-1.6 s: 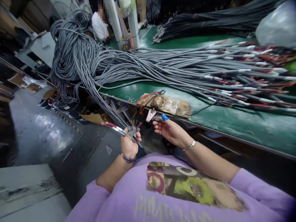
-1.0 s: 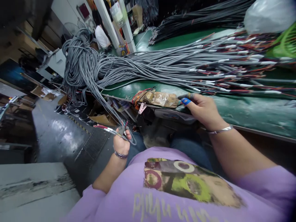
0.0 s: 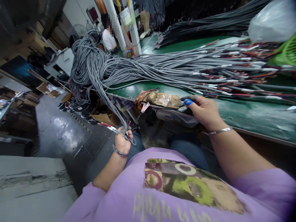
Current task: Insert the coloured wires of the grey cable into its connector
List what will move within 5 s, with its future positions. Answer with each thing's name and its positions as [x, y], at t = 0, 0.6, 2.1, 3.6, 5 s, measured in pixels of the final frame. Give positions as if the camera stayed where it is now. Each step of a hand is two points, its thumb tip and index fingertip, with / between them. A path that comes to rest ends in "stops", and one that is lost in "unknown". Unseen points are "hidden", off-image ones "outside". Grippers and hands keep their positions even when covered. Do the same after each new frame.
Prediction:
bunch of grey cables with coloured wire ends: [123, 125] [125, 124] [125, 125] [129, 123] [130, 125]
left hand: [126, 127]/[126, 129] [129, 127]/[128, 128] [129, 127]/[129, 130] [137, 124]/[138, 128] [143, 124]/[143, 129]
right hand: [185, 101]/[182, 99] [186, 101]/[182, 98] [178, 108]/[183, 113] [176, 110]/[176, 111] [138, 121]/[142, 124]

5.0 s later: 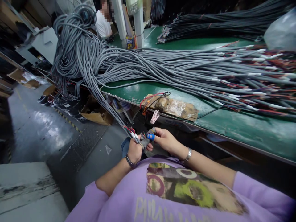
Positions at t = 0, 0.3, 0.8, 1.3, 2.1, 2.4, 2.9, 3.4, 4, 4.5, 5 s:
bunch of grey cables with coloured wire ends: [133, 137] [133, 135] [130, 132] [133, 129] stops
left hand: [150, 137]/[149, 142] [150, 135]/[149, 139] [144, 131]/[145, 134] [150, 131]/[150, 135] [154, 129]/[153, 133] [153, 130]/[152, 135] [152, 128]/[152, 132] stops
right hand: [147, 136]/[150, 138] [149, 132]/[153, 135] [150, 135]/[154, 137] [157, 117]/[152, 123] [158, 111]/[151, 117] [161, 110]/[153, 118] [160, 112]/[155, 120] [158, 110]/[152, 115] [160, 109]/[153, 116] [158, 114]/[152, 118] [157, 113]/[153, 117]

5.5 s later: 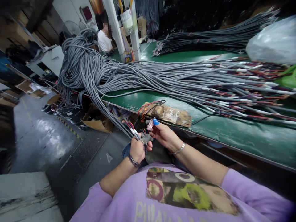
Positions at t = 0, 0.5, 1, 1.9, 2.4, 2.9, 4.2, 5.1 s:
bunch of grey cables with coloured wire ends: [133, 134] [133, 135] [132, 135] [131, 135] [131, 134] [131, 134] [135, 143] [129, 137]
left hand: [151, 134]/[149, 139] [150, 135]/[149, 140] [149, 134]/[148, 140] [148, 135]/[147, 140] [147, 132]/[148, 137] [147, 132]/[147, 137] [155, 142]/[152, 148] [145, 138]/[146, 141]
right hand: [153, 120]/[150, 125] [156, 118]/[150, 126] [153, 121]/[150, 125] [157, 117]/[151, 124] [154, 121]/[151, 126] [156, 120]/[151, 127] [152, 134]/[154, 137] [154, 130]/[156, 138]

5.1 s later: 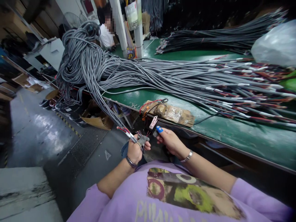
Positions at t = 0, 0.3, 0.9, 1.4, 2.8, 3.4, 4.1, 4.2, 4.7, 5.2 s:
left hand: [147, 136]/[147, 139] [145, 134]/[146, 137] [152, 132]/[151, 136] [151, 132]/[150, 137] [148, 135]/[148, 139] [148, 132]/[148, 136] [150, 129]/[149, 134] [149, 130]/[149, 134] [148, 134]/[148, 138] [148, 140]/[149, 136]
right hand: [156, 128]/[157, 136] [156, 126]/[154, 131] [157, 116]/[151, 123] [161, 115]/[153, 124] [151, 135]/[153, 137] [154, 122]/[152, 127] [157, 115]/[152, 121] [158, 115]/[152, 122] [151, 134]/[153, 136] [156, 126]/[154, 131]

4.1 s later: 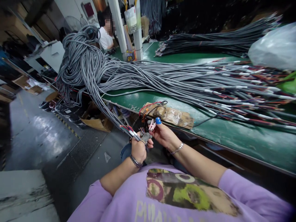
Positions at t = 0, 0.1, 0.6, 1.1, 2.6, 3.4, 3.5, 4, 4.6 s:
bunch of grey cables with coloured wire ends: [133, 134] [132, 134] [132, 136] [133, 137] [131, 139] [135, 146] [136, 147] [137, 142] [138, 147]
left hand: [149, 132]/[149, 137] [149, 132]/[149, 137] [148, 136]/[147, 141] [148, 142]/[149, 139] [150, 140]/[152, 140] [159, 151]/[157, 154] [160, 151]/[157, 153] [150, 142]/[156, 145] [161, 148]/[157, 151]
right hand: [156, 117]/[152, 123] [157, 118]/[151, 124] [151, 136]/[152, 138] [155, 129]/[154, 134] [155, 135]/[153, 136] [154, 144]/[153, 144] [153, 145]/[152, 142] [156, 144]/[156, 146] [154, 143]/[158, 145]

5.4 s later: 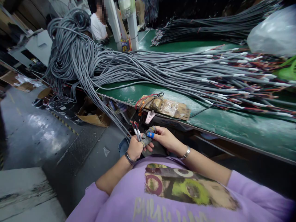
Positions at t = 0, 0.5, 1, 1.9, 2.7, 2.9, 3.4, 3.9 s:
bunch of grey cables with coloured wire ends: [132, 138] [132, 135] [133, 139] [130, 135] [128, 128] [129, 126] [130, 124] [132, 123]
left hand: [152, 137]/[149, 141] [149, 134]/[147, 138] [153, 139]/[149, 143] [145, 133]/[144, 136] [146, 134]/[143, 138] [145, 132]/[143, 135] [145, 129]/[143, 132] [147, 128]/[146, 131]
right hand: [148, 135]/[150, 135] [150, 133]/[152, 134] [149, 135]/[152, 137] [148, 137]/[152, 139] [155, 118]/[151, 124] [152, 116]/[151, 122] [153, 113]/[148, 120] [153, 111]/[148, 116]

